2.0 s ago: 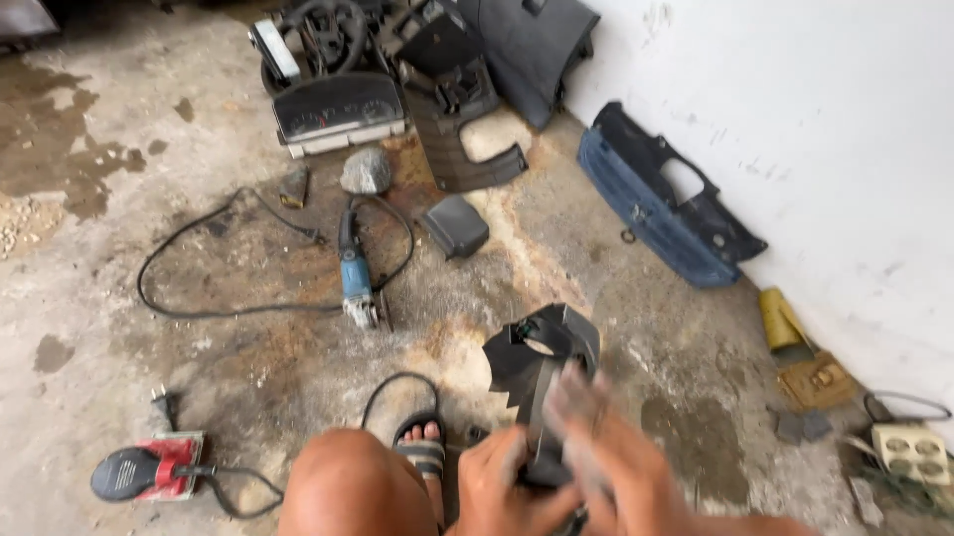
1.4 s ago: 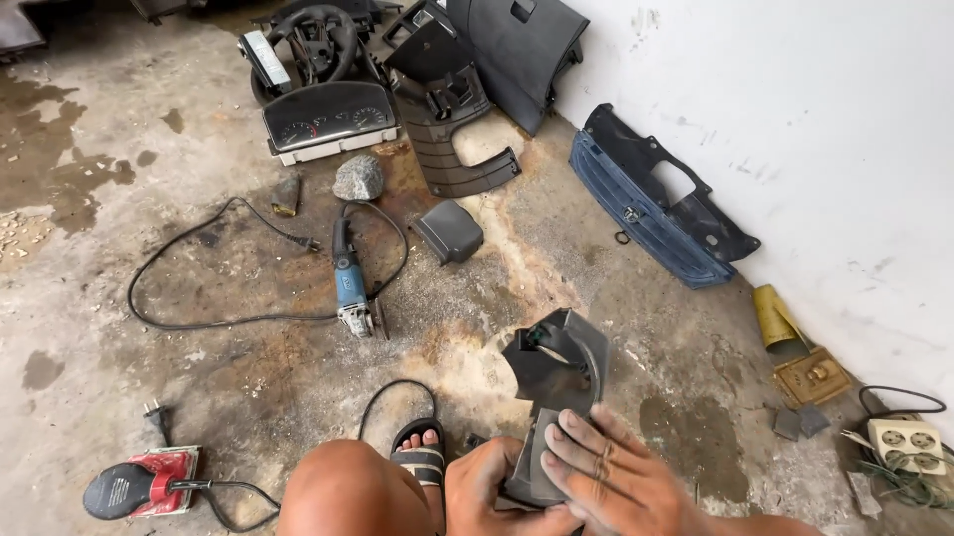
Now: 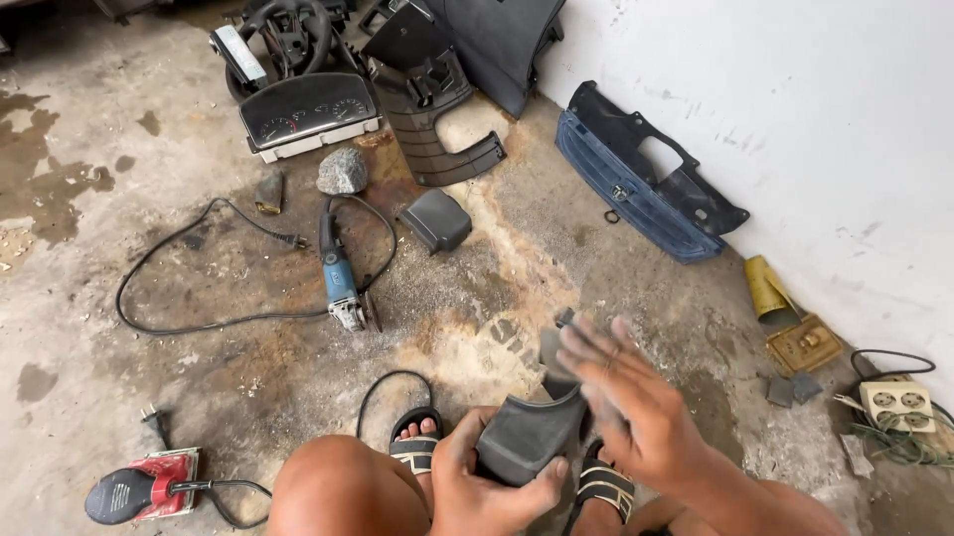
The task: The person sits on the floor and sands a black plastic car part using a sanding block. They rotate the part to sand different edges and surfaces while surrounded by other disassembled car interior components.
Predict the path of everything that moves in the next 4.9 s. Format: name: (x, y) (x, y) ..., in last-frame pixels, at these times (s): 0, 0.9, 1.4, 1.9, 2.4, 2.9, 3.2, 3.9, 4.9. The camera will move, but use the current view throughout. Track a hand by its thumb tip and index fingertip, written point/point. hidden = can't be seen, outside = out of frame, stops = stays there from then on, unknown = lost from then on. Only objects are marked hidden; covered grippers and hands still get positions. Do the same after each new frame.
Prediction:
black plastic steering column cover: (540, 420) (569, 462) (550, 484) (578, 422) (583, 409) (593, 422) (594, 427) (599, 428) (606, 430)
gray sanding pad: (566, 357) (656, 388) (669, 416) (719, 436) (728, 421) (718, 412) (706, 395) (715, 385) (723, 404)
left hand: (560, 461)/(527, 425) (549, 464)/(530, 418) (558, 476)/(546, 443) (619, 361)/(616, 353) (634, 350)/(618, 346) (651, 376)/(646, 371) (655, 383)/(642, 378) (664, 386)/(645, 376) (672, 397)/(656, 388)
right hand: (578, 389)/(562, 356) (670, 394)/(642, 357) (670, 403)/(643, 358) (702, 426)/(707, 429) (693, 424)/(707, 413) (677, 394)/(687, 400) (667, 387)/(697, 404) (674, 387)/(704, 390) (718, 431)/(705, 407)

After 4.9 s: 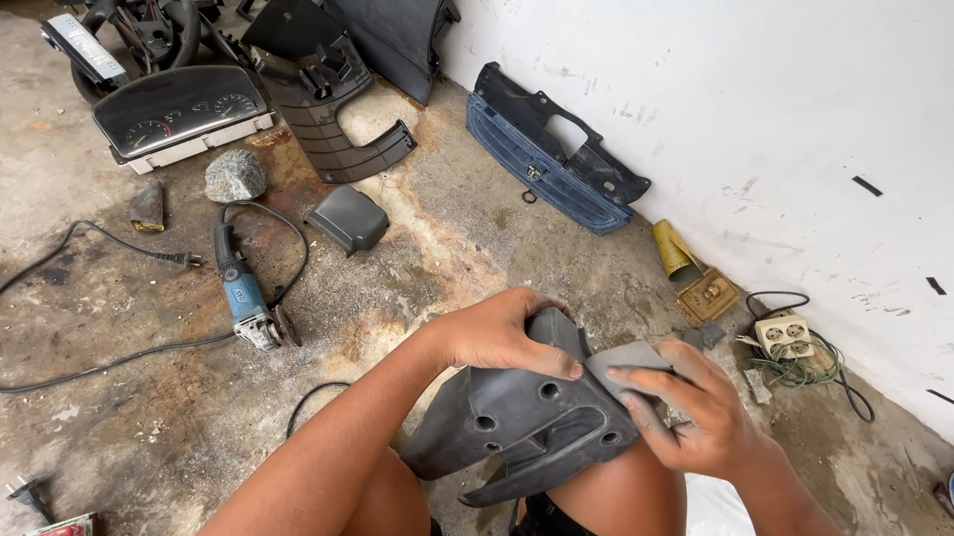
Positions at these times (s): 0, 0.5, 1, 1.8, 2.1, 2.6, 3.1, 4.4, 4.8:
black plastic steering column cover: (522, 414) (519, 415) (519, 414) (514, 381) (524, 367) (548, 356) (546, 357) (543, 358) (552, 357)
gray sanding pad: (630, 368) (625, 366) (615, 342) (619, 408) (629, 401) (688, 365) (673, 363) (680, 317) (686, 354)
left hand: (580, 371)/(567, 364) (579, 379)/(567, 367) (578, 379)/(553, 364) (601, 293)/(567, 314) (638, 267)/(559, 280) (683, 267)/(596, 291) (678, 273)/(594, 305) (661, 273)/(598, 314) (687, 284)/(603, 305)
right hand: (629, 395)/(614, 374) (611, 387)/(603, 370) (602, 381)/(586, 360) (609, 475)/(610, 376) (646, 439)/(617, 399) (672, 373)/(657, 341) (656, 377)/(650, 342) (675, 333)/(664, 310) (689, 347)/(668, 342)

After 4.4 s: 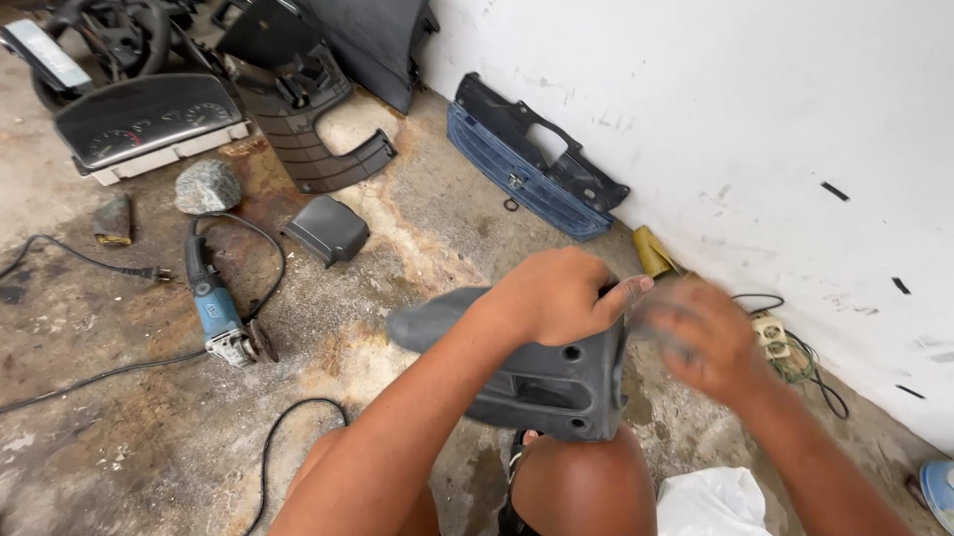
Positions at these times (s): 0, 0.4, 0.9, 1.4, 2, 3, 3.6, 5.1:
gray sanding pad: (660, 323) (668, 360) (654, 387) (650, 369) (652, 367) (640, 326) (635, 338) (625, 331)
left hand: (640, 279)/(579, 321) (666, 290)/(584, 312) (657, 280)/(576, 312) (647, 280)/(589, 321) (660, 297)/(579, 326) (612, 258)/(572, 309) (622, 260)/(557, 291) (617, 267)/(551, 297)
right hand: (656, 339)/(644, 316) (670, 353)/(649, 348) (650, 384)/(623, 377) (638, 373)/(634, 376) (645, 369)/(635, 363) (611, 370)/(610, 376) (622, 399)/(616, 396) (633, 326)/(618, 340)

